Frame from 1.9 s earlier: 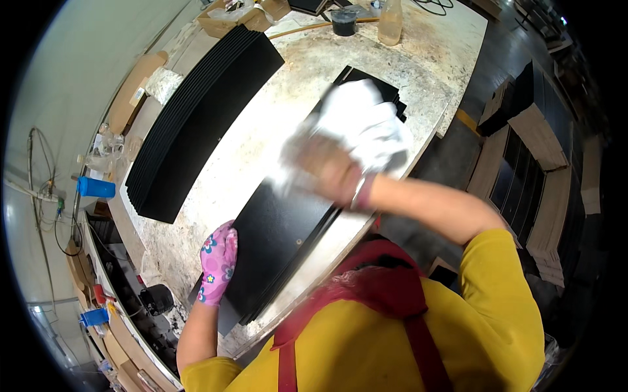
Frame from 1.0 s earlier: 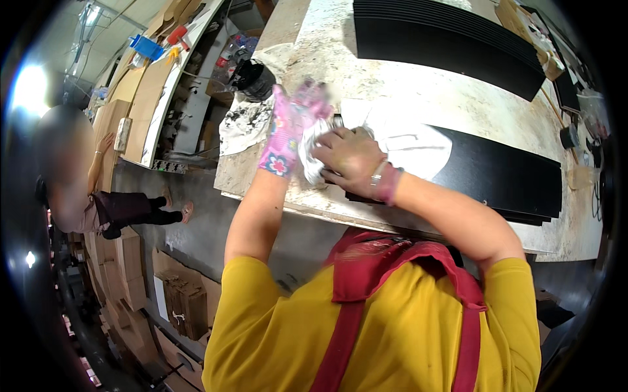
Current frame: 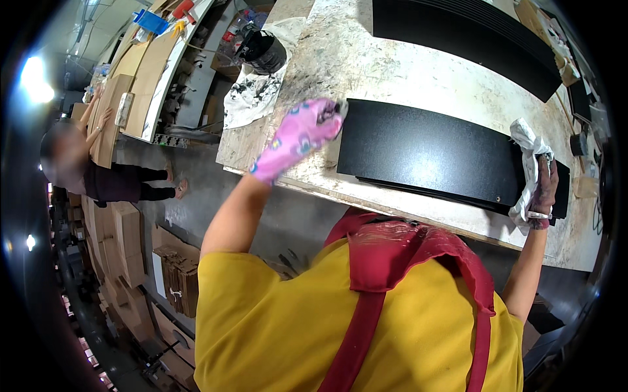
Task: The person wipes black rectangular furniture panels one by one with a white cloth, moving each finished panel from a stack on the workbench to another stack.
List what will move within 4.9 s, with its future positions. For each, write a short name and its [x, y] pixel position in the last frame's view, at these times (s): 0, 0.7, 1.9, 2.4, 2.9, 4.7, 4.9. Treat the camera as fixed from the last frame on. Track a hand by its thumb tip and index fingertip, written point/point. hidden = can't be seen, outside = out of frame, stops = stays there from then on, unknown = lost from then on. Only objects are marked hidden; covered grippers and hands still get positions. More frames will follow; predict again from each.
white wiping cloth: [529, 171] [530, 188] [528, 184] [501, 179] [559, 223] [555, 194] [480, 167]
small stained gray rag: [336, 109] [494, 73] [403, 36] [308, 75] stops
black rectangular panel: [454, 157] [454, 157] [454, 157] [454, 157] [453, 168] [469, 167] [469, 167]
left hand: [337, 118]/[329, 112] [475, 81]/[485, 59] [402, 41]/[405, 30] [391, 121]/[393, 96] [350, 133]/[338, 131] [430, 129]/[451, 104] [427, 123]/[441, 104]
right hand: [543, 159]/[540, 150] [505, 161]/[514, 144] [518, 156]/[514, 141] [497, 184]/[505, 158] [572, 202]/[573, 195] [532, 175]/[539, 161] [438, 179]/[445, 143]

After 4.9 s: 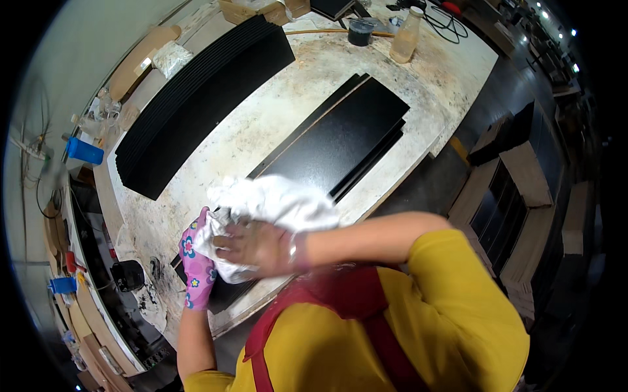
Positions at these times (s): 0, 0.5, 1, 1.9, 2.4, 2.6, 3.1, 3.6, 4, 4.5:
white wiping cloth: [267, 214] [283, 185] [179, 219] [342, 144] [341, 150] [336, 152] [322, 169] [340, 168] [346, 163] [328, 173]
small stained gray rag: [157, 269] [157, 269] [157, 269] [155, 268] [155, 265] [172, 269] [208, 224] [296, 122] [358, 65] [155, 223]
left hand: [213, 237]/[207, 212] [286, 259]/[268, 228] [273, 249]/[271, 229] [158, 269]/[149, 262] [160, 270]/[148, 260] [173, 277]/[163, 262] [203, 227]/[199, 219] [317, 107]/[315, 103] [355, 69]/[347, 61] [159, 226]/[155, 227]
right hand: [247, 267]/[224, 244] [296, 203]/[269, 190] [177, 239]/[170, 231] [343, 136]/[343, 118] [340, 139]/[342, 121] [335, 143]/[336, 126] [323, 165]/[322, 144] [312, 193]/[309, 172] [311, 196]/[308, 175] [324, 179]/[321, 152]

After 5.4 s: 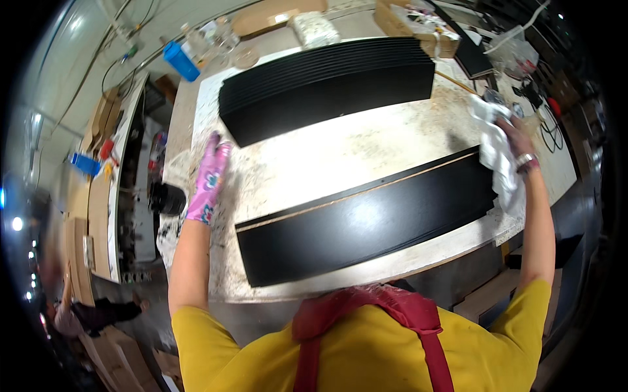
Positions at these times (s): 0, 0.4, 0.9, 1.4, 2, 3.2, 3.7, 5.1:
white wiping cloth: [496, 152] [437, 108] [505, 119] [482, 183] [490, 169] [425, 174] [428, 210] [411, 199]
small stained gray rag: hidden hidden hidden [204, 206] [204, 206] hidden hidden [216, 172]
black rectangular panel: [329, 96] [329, 97] [346, 137] [357, 214] [348, 213] stops
left hand: [230, 146]/[219, 135] [227, 122]/[218, 127] [170, 171]/[166, 162] [204, 230]/[206, 224] [210, 227]/[214, 219] [211, 184]/[211, 180] [246, 153]/[239, 131] [219, 172]/[214, 166]
right hand: [495, 118]/[503, 114] [422, 76]/[431, 70] [514, 88]/[500, 81] [445, 178]/[459, 142] [469, 169]/[469, 155] [420, 178]/[418, 159] [431, 208]/[424, 179] [388, 207]/[396, 180]

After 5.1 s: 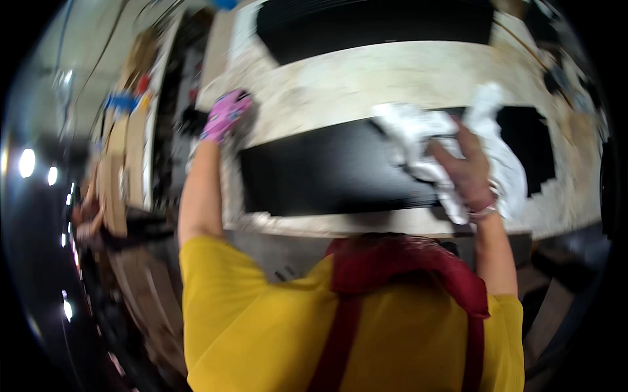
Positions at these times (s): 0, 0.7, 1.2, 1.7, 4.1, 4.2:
white wiping cloth: [453, 149] [455, 140] [481, 133] [568, 155] [382, 158] [373, 161]
small stained gray rag: [246, 99] [245, 206] [224, 150] hidden [228, 147] [228, 147]
black rectangular panel: [392, 162] [392, 162] [392, 162] [402, 154] [423, 147] [423, 147]
left hand: [250, 99]/[246, 93] [249, 212]/[250, 195] [229, 148]/[222, 138] [235, 164]/[232, 154] [289, 139]/[281, 100] [286, 141]/[276, 101]
right hand: [426, 152]/[440, 124] [455, 128]/[455, 111] [506, 124]/[502, 109] [590, 137]/[579, 122] [309, 206]/[293, 171] [320, 202]/[304, 168]

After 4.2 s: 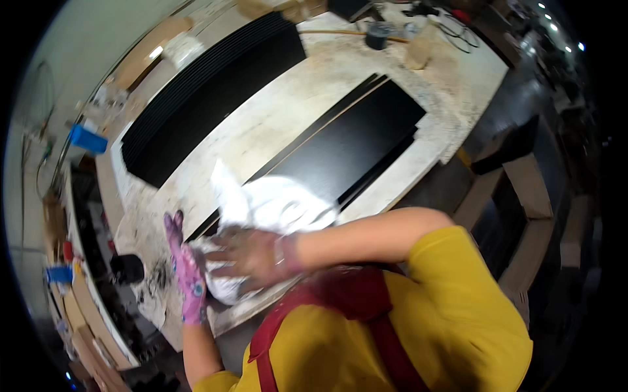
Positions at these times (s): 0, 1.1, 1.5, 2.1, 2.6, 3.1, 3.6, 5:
white wiping cloth: [263, 218] [185, 238] [334, 163] [340, 155] [331, 161] [343, 168] [351, 160] [363, 157]
small stained gray rag: [159, 273] [159, 273] [159, 271] [160, 268] [179, 273] [155, 259] [218, 200] [330, 51]
left hand: [190, 242]/[169, 215] [287, 274]/[285, 248] [156, 272]/[148, 263] [167, 271]/[156, 262] [191, 282]/[182, 269] [161, 269]/[154, 255] [221, 208]/[220, 193] [328, 55]/[323, 49]
right hand: [246, 274]/[215, 255] [165, 244]/[158, 229] [336, 151]/[321, 130] [346, 159]/[337, 134] [337, 165]/[326, 140] [357, 170]/[343, 149] [353, 176]/[351, 155] [345, 193]/[336, 174]

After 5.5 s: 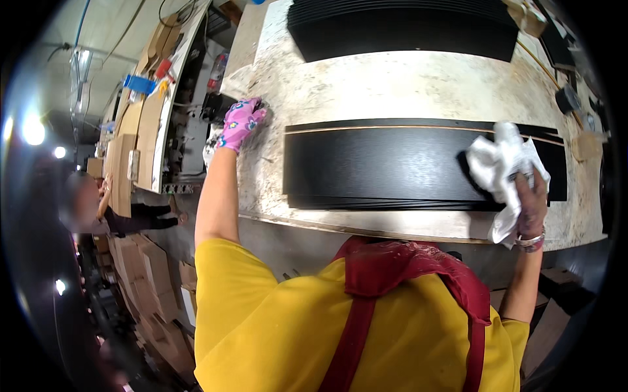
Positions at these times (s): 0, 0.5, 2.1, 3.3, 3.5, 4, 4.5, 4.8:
white wiping cloth: [505, 176] [541, 158] [547, 77] [585, 166] [508, 150] [572, 176] [570, 172] [485, 158]
black rectangular panel: [430, 162] [426, 160] [418, 166] hidden hidden hidden hidden hidden
black rectangular panel: [407, 34] [407, 34] [400, 26] [466, 184] [470, 172] stops
left hand: [267, 109]/[263, 97] [310, 131]/[318, 117] [277, 35]/[268, 34] [335, 132]/[348, 109] [329, 138]/[341, 114] [351, 144]/[371, 110] [374, 157]/[388, 115] [368, 147]/[383, 113]
right hand: [515, 177]/[517, 157] [536, 143]/[542, 125] [552, 48]/[542, 40] [575, 140]/[581, 137] [482, 175]/[487, 144] [569, 172]/[574, 166] [548, 152]/[557, 141] [458, 173]/[466, 146]

